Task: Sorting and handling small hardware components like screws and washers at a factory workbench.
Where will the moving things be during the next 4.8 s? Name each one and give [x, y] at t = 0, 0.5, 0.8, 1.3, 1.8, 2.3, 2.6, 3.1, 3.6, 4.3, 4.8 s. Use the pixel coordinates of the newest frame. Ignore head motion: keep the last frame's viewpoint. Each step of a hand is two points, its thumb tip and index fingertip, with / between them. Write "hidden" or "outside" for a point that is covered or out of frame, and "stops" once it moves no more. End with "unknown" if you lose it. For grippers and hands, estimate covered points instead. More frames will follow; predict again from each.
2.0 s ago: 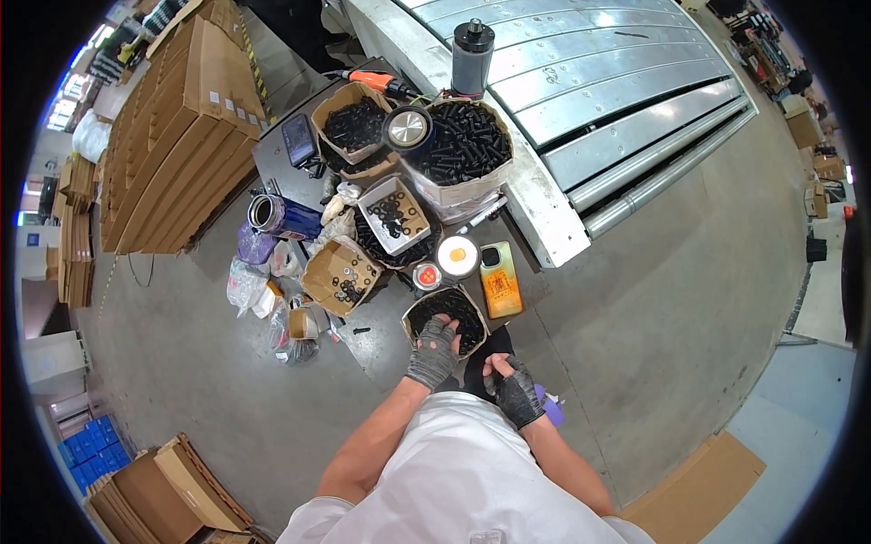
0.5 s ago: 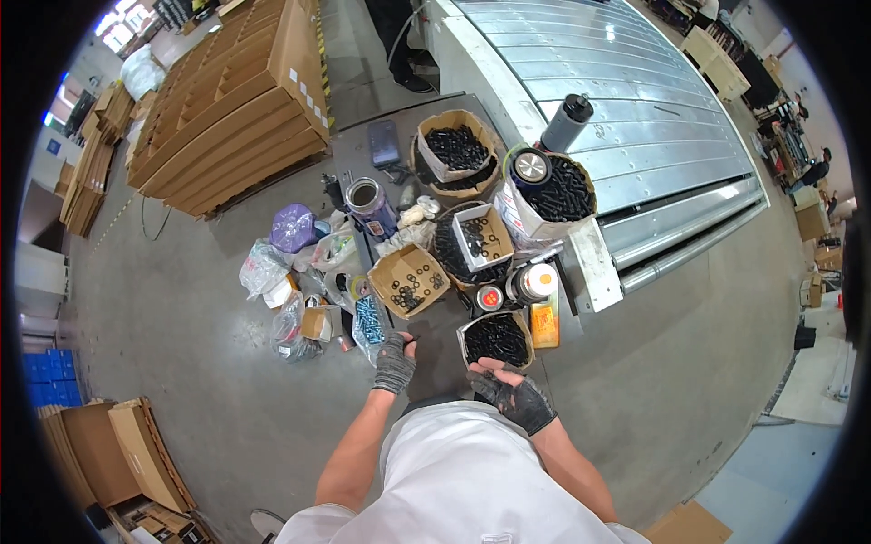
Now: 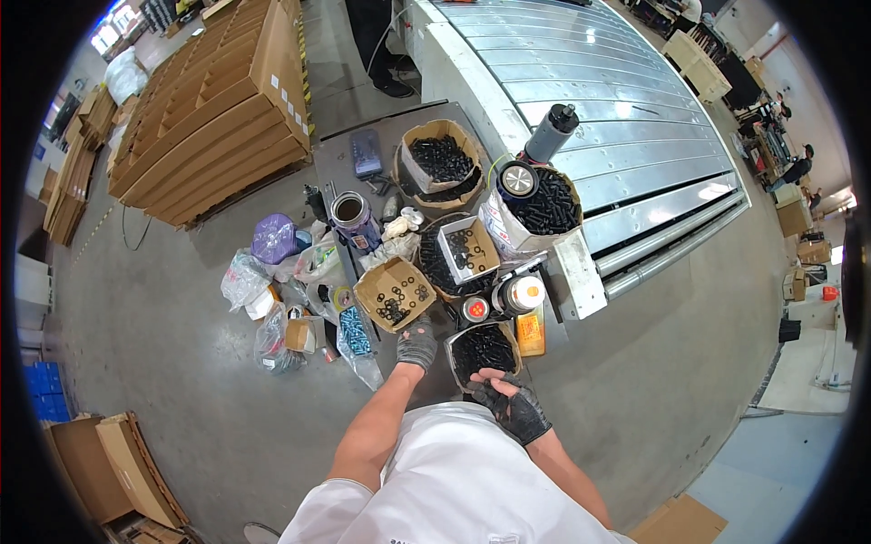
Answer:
handful of black screws: [490, 389] [478, 381] [476, 378] [462, 369] [450, 358] [455, 362] [459, 360] [453, 358] [444, 357] hidden hidden
left hand: [427, 335]/[423, 312] [417, 351]/[413, 339] [417, 356]/[414, 344] [433, 369]/[434, 360] [433, 357]/[432, 348] [427, 351]/[431, 342] [423, 351]/[426, 344] [435, 358]/[440, 353] [445, 361]/[450, 362] [444, 364]/[448, 361] [445, 363]/[446, 355]
right hand: [497, 381]/[480, 373] [489, 367]/[468, 361] [479, 371]/[468, 359] [479, 357]/[469, 353] [462, 353]/[453, 351] [472, 347]/[465, 346] [473, 347]/[465, 343] [470, 347]/[456, 334] [452, 350]/[447, 343] [443, 361]/[436, 351] [444, 362]/[437, 348]

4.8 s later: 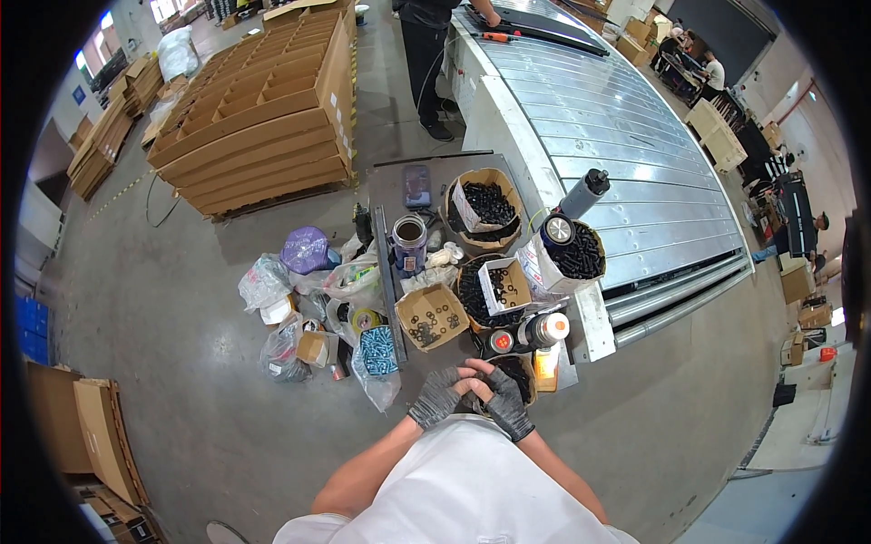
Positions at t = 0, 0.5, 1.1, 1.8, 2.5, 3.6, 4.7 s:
left hand: [475, 380]/[475, 375] [479, 390]/[481, 384] [457, 386]/[464, 378] [405, 390]/[408, 384] [430, 370]/[431, 360] [497, 445]/[500, 435] [465, 434]/[466, 434]
right hand: [477, 378]/[471, 366] [487, 391]/[487, 383] [467, 382]/[466, 376] [432, 338]/[434, 333] [447, 377]/[449, 365] [506, 444]/[506, 437] [520, 392]/[510, 382]

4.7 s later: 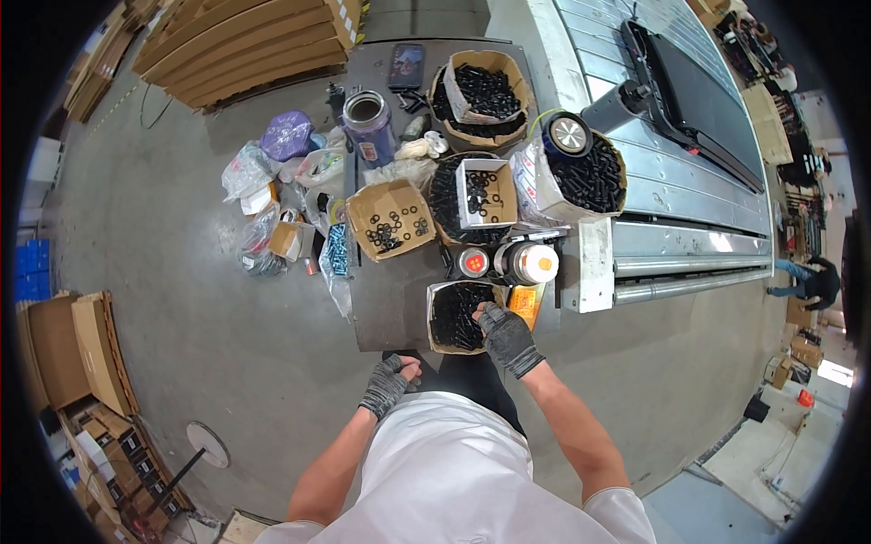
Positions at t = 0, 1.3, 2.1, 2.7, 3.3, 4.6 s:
left hand: [415, 365]/[418, 363] [438, 273]/[445, 257] [403, 292]/[405, 273] [401, 296]/[398, 286] [390, 311]/[394, 304] [349, 291]/[353, 284]
right hand: [487, 328]/[477, 314] [479, 391]/[476, 381] [477, 391]/[475, 384] [445, 352]/[447, 340] [401, 312]/[404, 302] [405, 230]/[403, 222]

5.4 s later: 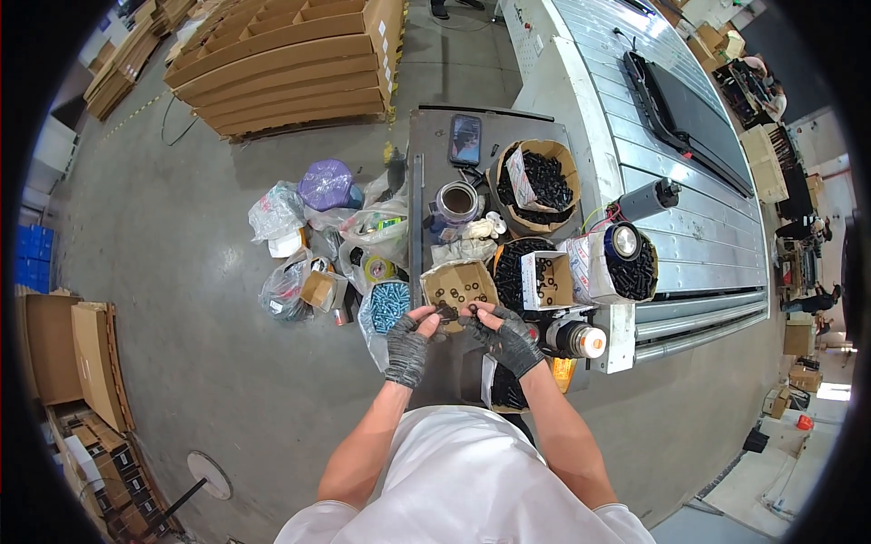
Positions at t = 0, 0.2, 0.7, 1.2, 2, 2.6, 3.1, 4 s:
left hand: [435, 318]/[433, 308] [439, 316]/[437, 307] [442, 319]/[440, 309] [442, 320]/[440, 310] [449, 317]/[444, 307] [459, 320]/[456, 312] stops

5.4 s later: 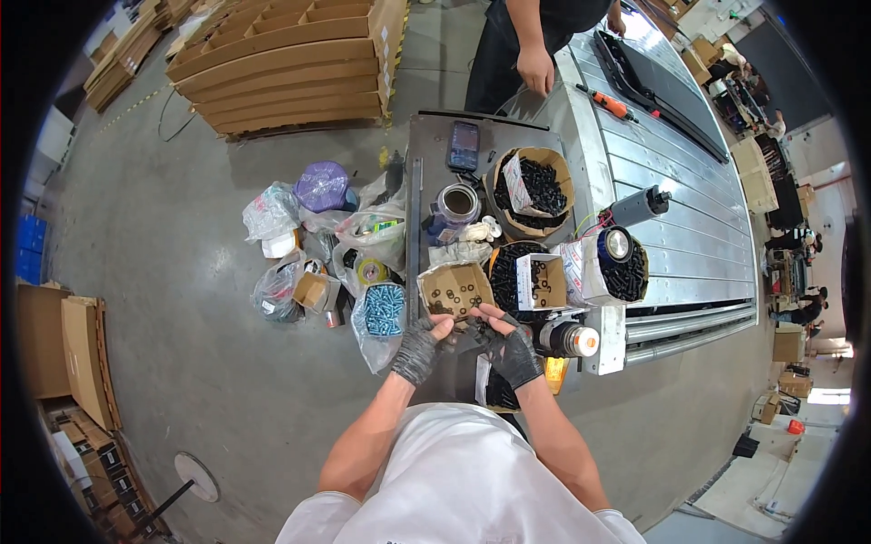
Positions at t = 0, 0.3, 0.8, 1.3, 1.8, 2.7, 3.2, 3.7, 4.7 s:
handful of black screws: [483, 330] [483, 331] [480, 333] [473, 331] [471, 323] [463, 320] hidden hidden hidden
left hand: [449, 321]/[452, 319] [450, 323]/[452, 321] [450, 325]/[452, 324] [454, 325]/[456, 325] [455, 320]/[457, 320] [452, 314]/[458, 313] [459, 319]/[467, 311] [461, 326]/[469, 316] [498, 434]/[502, 426]
right hand: [495, 322]/[482, 306] [490, 325]/[479, 309] [485, 323]/[476, 312] [481, 320]/[473, 311] [475, 314]/[468, 309] [470, 311]/[468, 311] [474, 321]/[472, 317] [478, 330]/[476, 325] [518, 426]/[493, 423]

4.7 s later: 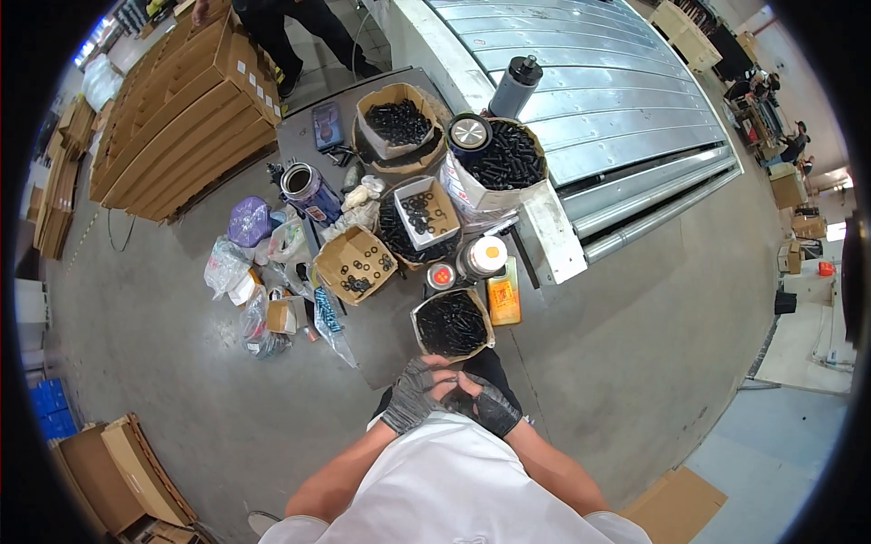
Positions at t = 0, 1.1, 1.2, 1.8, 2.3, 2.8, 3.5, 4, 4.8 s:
left hand: [451, 388]/[452, 379] [479, 360]/[476, 356] [469, 337]/[466, 333] [471, 316]/[473, 308] [416, 333]/[415, 323] [410, 281]/[397, 275] [405, 308]/[412, 297] [427, 303]/[408, 289] [401, 310]/[390, 302]
right hand: [463, 374]/[439, 379] [505, 362]/[493, 376] [510, 358]/[499, 373] [527, 350]/[516, 363] [520, 350]/[510, 360] [521, 367]/[511, 368] [507, 370]/[497, 371] [502, 369]/[491, 370] [497, 356]/[482, 353]

